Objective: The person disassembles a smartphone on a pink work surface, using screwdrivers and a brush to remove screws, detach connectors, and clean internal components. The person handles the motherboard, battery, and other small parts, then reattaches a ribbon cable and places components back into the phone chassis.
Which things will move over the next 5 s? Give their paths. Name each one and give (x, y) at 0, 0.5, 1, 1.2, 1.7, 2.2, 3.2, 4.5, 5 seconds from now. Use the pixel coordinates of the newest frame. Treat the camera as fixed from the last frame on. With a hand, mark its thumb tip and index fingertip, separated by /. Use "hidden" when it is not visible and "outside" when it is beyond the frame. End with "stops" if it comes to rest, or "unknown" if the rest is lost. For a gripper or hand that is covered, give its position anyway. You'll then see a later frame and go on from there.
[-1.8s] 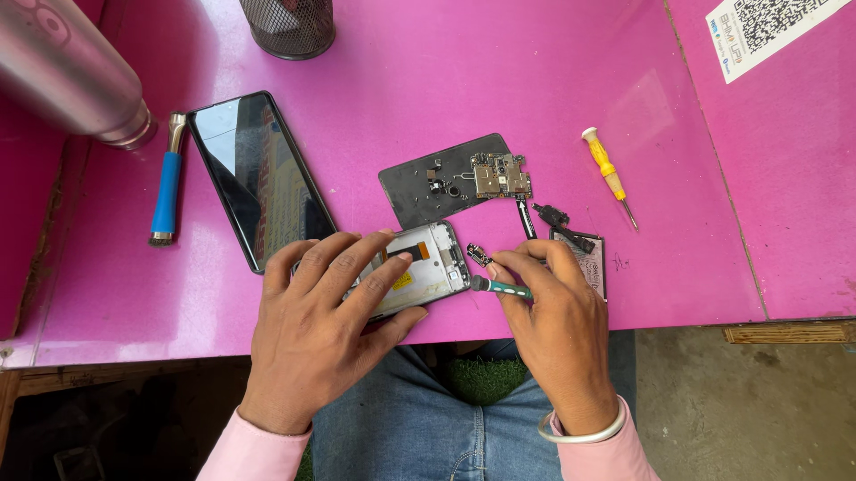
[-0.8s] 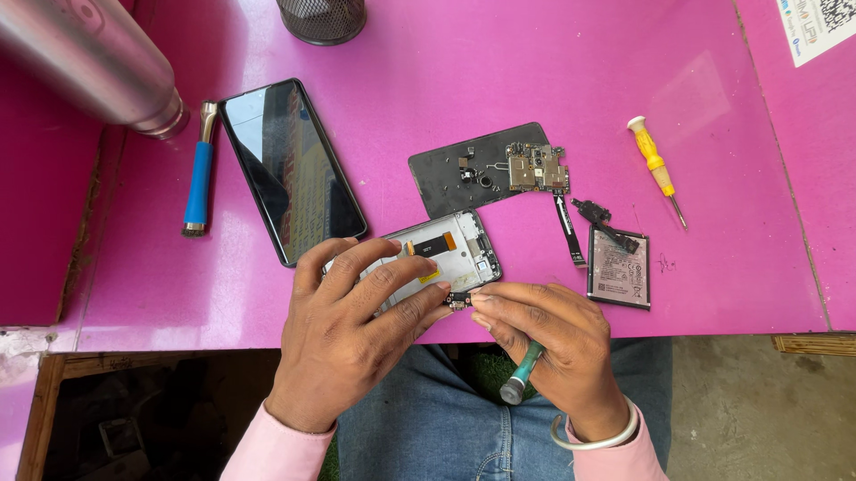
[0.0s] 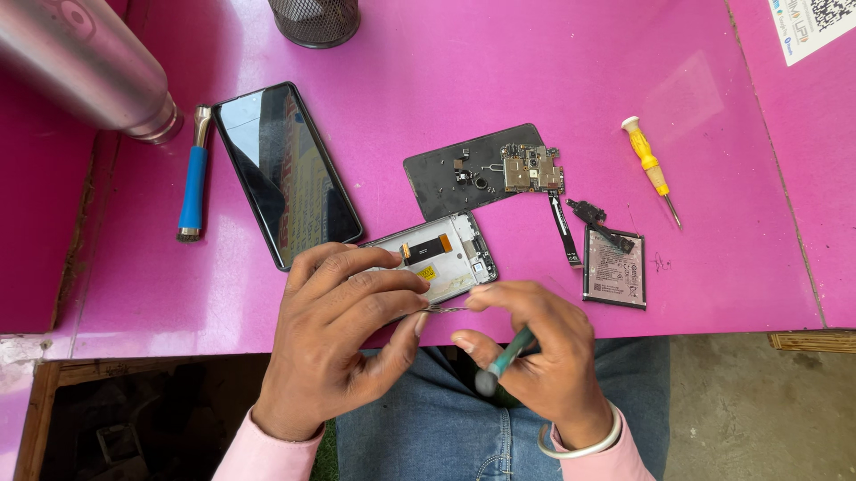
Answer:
small black circuit board: (443, 309) (403, 312) hidden hidden hidden (432, 297) (487, 298) (495, 296) (497, 296)
green screwdriver: (508, 357) (532, 230) stops
blue double-ended brush: (195, 174) (195, 174) (195, 174) (195, 174) (212, 129) (271, 97) (588, 320) (591, 323) (591, 327)
left hand: (420, 318)/(417, 306) (402, 311)/(391, 313) (406, 296)/(402, 288) (401, 294)/(400, 284) (410, 300)/(410, 292) (423, 313)/(414, 316) (472, 316)/(471, 314) (485, 317)/(480, 315) (484, 315)/(479, 314)
right hand: (460, 331)/(482, 291) (535, 270)/(543, 226) (491, 236)/(509, 194) (433, 160)/(436, 116) (215, 213)/(200, 202) (351, 161)/(324, 103) (518, 312)/(520, 293) stops

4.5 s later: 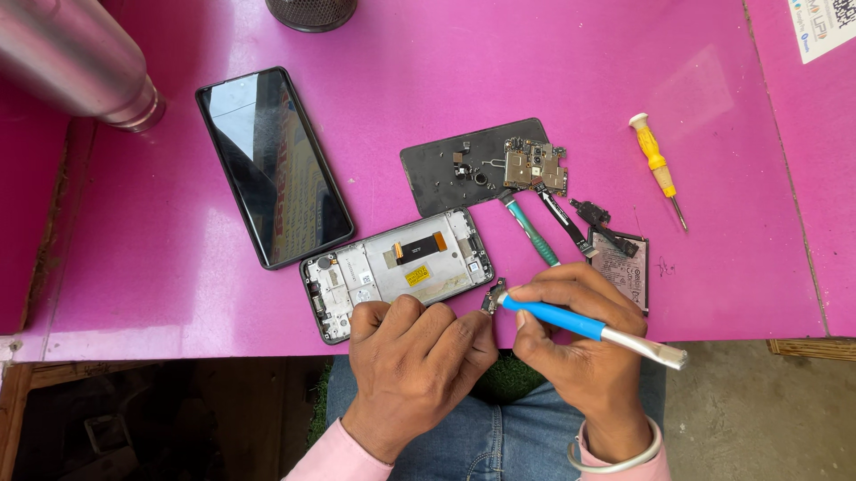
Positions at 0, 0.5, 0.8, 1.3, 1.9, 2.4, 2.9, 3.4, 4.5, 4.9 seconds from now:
small black circuit board: (492, 298) (495, 298) (491, 299) (488, 297) (454, 298) (453, 308) (427, 339) (411, 359) (486, 319) (492, 317)
blue double-ended brush: (591, 329) (590, 333) (584, 333) (582, 341) (569, 334) (577, 343) (562, 346) (550, 348) (604, 339) (606, 341)
left hand: (482, 320)/(477, 318) (481, 317)/(476, 317) (480, 319)/(475, 320) (477, 319)/(471, 317) (443, 320)/(436, 318) (436, 330)/(435, 320) unknown
right hand: (518, 315)/(519, 291) (519, 313)/(516, 291) (523, 320)/(519, 293) (508, 318)/(509, 292) (498, 316)/(500, 291) (512, 329)/(514, 304) (516, 350)/(517, 332) (500, 331)/(503, 309) (533, 344)/(534, 320) (526, 340)/(535, 316)

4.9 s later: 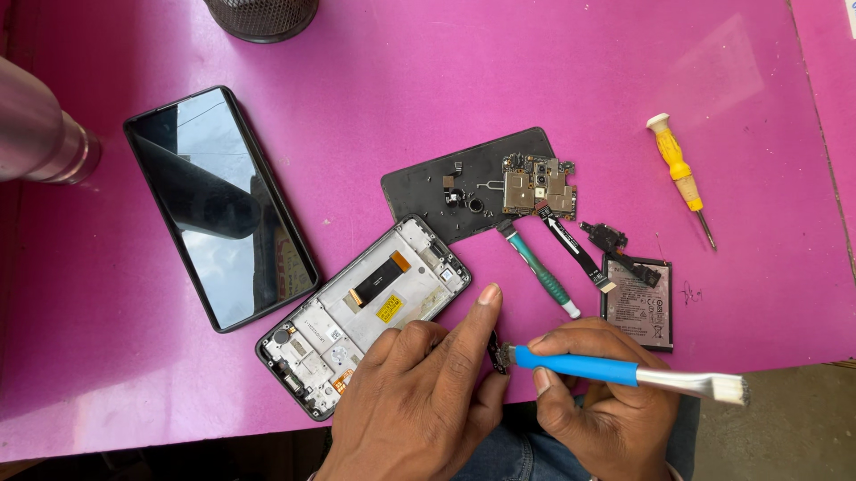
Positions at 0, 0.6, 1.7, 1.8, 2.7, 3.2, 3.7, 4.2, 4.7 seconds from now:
small black circuit board: (498, 353) (497, 350) (473, 347) (467, 348) (465, 310) (471, 309) (472, 311) (474, 313) (478, 317)
blue double-ended brush: (625, 374) (614, 374) (585, 381) (575, 383) (585, 344) (587, 347) (572, 350) (582, 355) (592, 348)
left hand: (496, 381)/(491, 288) (491, 370)/(488, 280) (464, 379)/(455, 282) (457, 381)/(445, 280) (457, 339)/(432, 245) (466, 343)/(448, 250) (469, 344)/(448, 250) (470, 346)/(451, 252) (473, 348)/(455, 254)
right hand: (535, 370)/(544, 343) (538, 366)/(543, 344) (512, 391)/(510, 359) (503, 392)/(503, 360) (497, 340)/(501, 321) (506, 339)/(509, 320) (506, 341)/(507, 317) (506, 344)/(506, 319) (513, 341)/(510, 314)

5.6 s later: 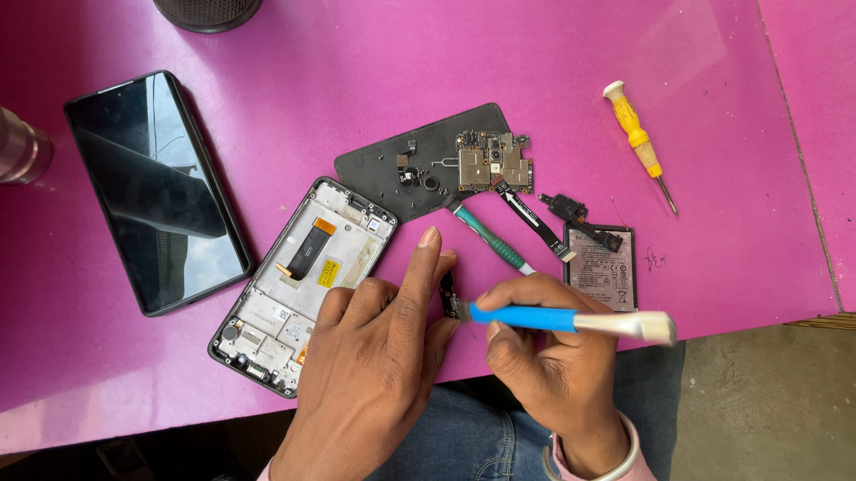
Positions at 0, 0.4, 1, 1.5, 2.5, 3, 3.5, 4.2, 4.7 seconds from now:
small black circuit board: (449, 297) (452, 297) (453, 297) (453, 296) (451, 325) (459, 297) (454, 290) (463, 293) (465, 287)
blue double-ended brush: (566, 321) (565, 322) (557, 323) (564, 324) (536, 331) (546, 315) (531, 339) (554, 341) (558, 306)
left hand: (452, 329)/(429, 234) (454, 331)/(430, 234) (453, 332)/(432, 234) (453, 331)/(435, 235) (444, 347)/(452, 299) (453, 330)/(446, 288) (453, 329)/(444, 292) (470, 341)/(456, 299) (466, 364)/(458, 310)
right hand: (482, 323)/(483, 301) (489, 323)/(488, 303) (493, 320)/(488, 294) (489, 326)/(489, 305) (473, 321)/(489, 290) (487, 299)/(505, 262) (481, 318)/(493, 284) (486, 309)/(509, 275) (486, 308)/(495, 276)

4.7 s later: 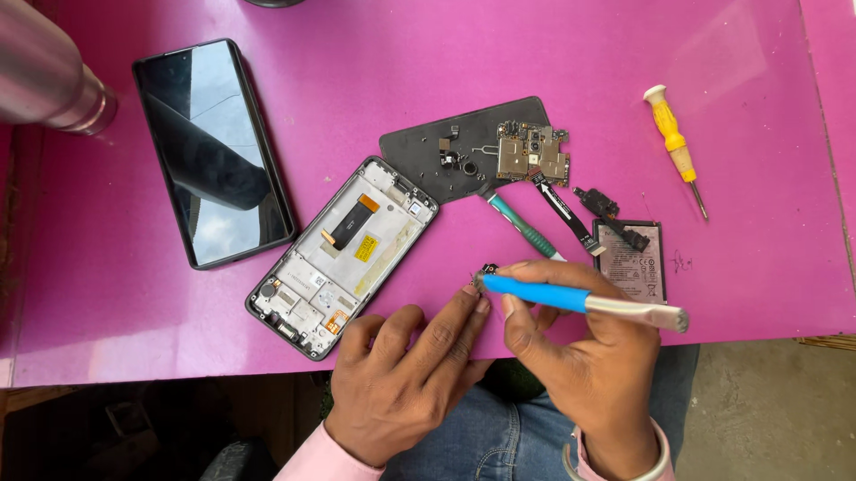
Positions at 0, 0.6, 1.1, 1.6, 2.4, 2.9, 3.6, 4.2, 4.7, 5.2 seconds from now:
small black circuit board: (484, 277) (485, 279) (487, 279) (486, 276) (484, 278) (483, 278) (497, 260) stops
blue double-ended brush: (578, 301) (583, 302) (594, 286) (568, 305) (597, 288) (595, 287) (571, 318) (538, 308) (571, 317) (533, 287)
open phone chassis: (342, 258) (342, 258) (342, 258) (342, 258) (342, 258) (342, 258) (342, 258) (349, 264) (377, 291) (370, 289)
left hand: (479, 352)/(478, 296) (487, 354)/(481, 297) (485, 365)/(482, 298) (484, 365)/(480, 299) (486, 361)/(484, 296) (486, 362)/(486, 297) (502, 366)/(478, 284) (389, 302)/(327, 208) (452, 335)/(387, 213) (460, 337)/(398, 212)
right hand: (506, 298)/(517, 267) (515, 285)/(528, 264) (521, 277)/(533, 257) (509, 290)/(519, 272) (529, 281)/(540, 260) (529, 285)/(535, 262) (531, 298)/(543, 268) (494, 300)/(503, 263) (532, 313)/(521, 287) (498, 293)/(491, 268)

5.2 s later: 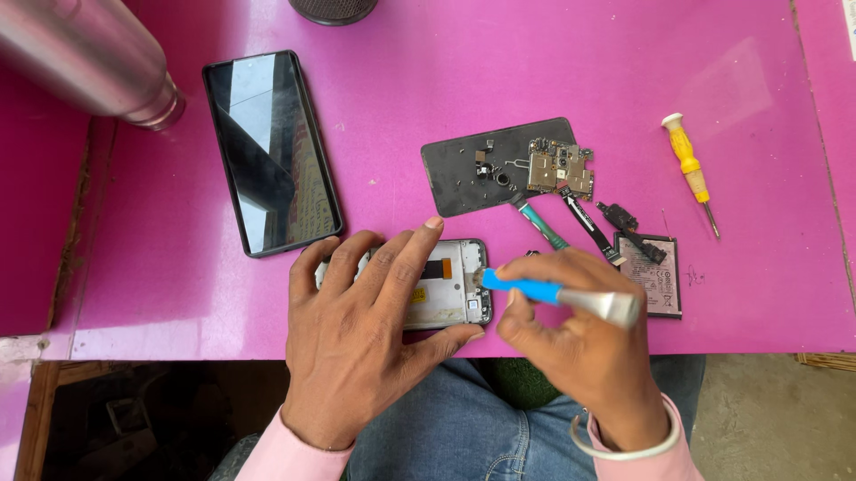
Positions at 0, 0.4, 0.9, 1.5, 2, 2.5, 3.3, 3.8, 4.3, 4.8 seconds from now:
blue double-ended brush: (552, 293) (562, 304) (563, 267) (538, 276) (554, 315) (544, 295) (550, 311) (568, 322) (564, 319) (402, 220)
left hand: (481, 337)/(430, 216) (478, 335)/(426, 215) (479, 331)/(422, 214) (477, 332)/(420, 221) (477, 328)/(423, 220) (480, 331)/(425, 223) (475, 330)/(424, 227) (477, 336)/(428, 233) (482, 338)/(433, 233) (464, 336)/(434, 248)
right hand: (517, 297)/(514, 273) (513, 300)/(514, 273) (510, 265)/(514, 234) (505, 282)/(510, 257) (504, 301)/(499, 281) (517, 296)/(513, 276) (509, 305)/(502, 289) (531, 311)/(513, 301) (533, 311)/(516, 304) (334, 257)/(380, 206)

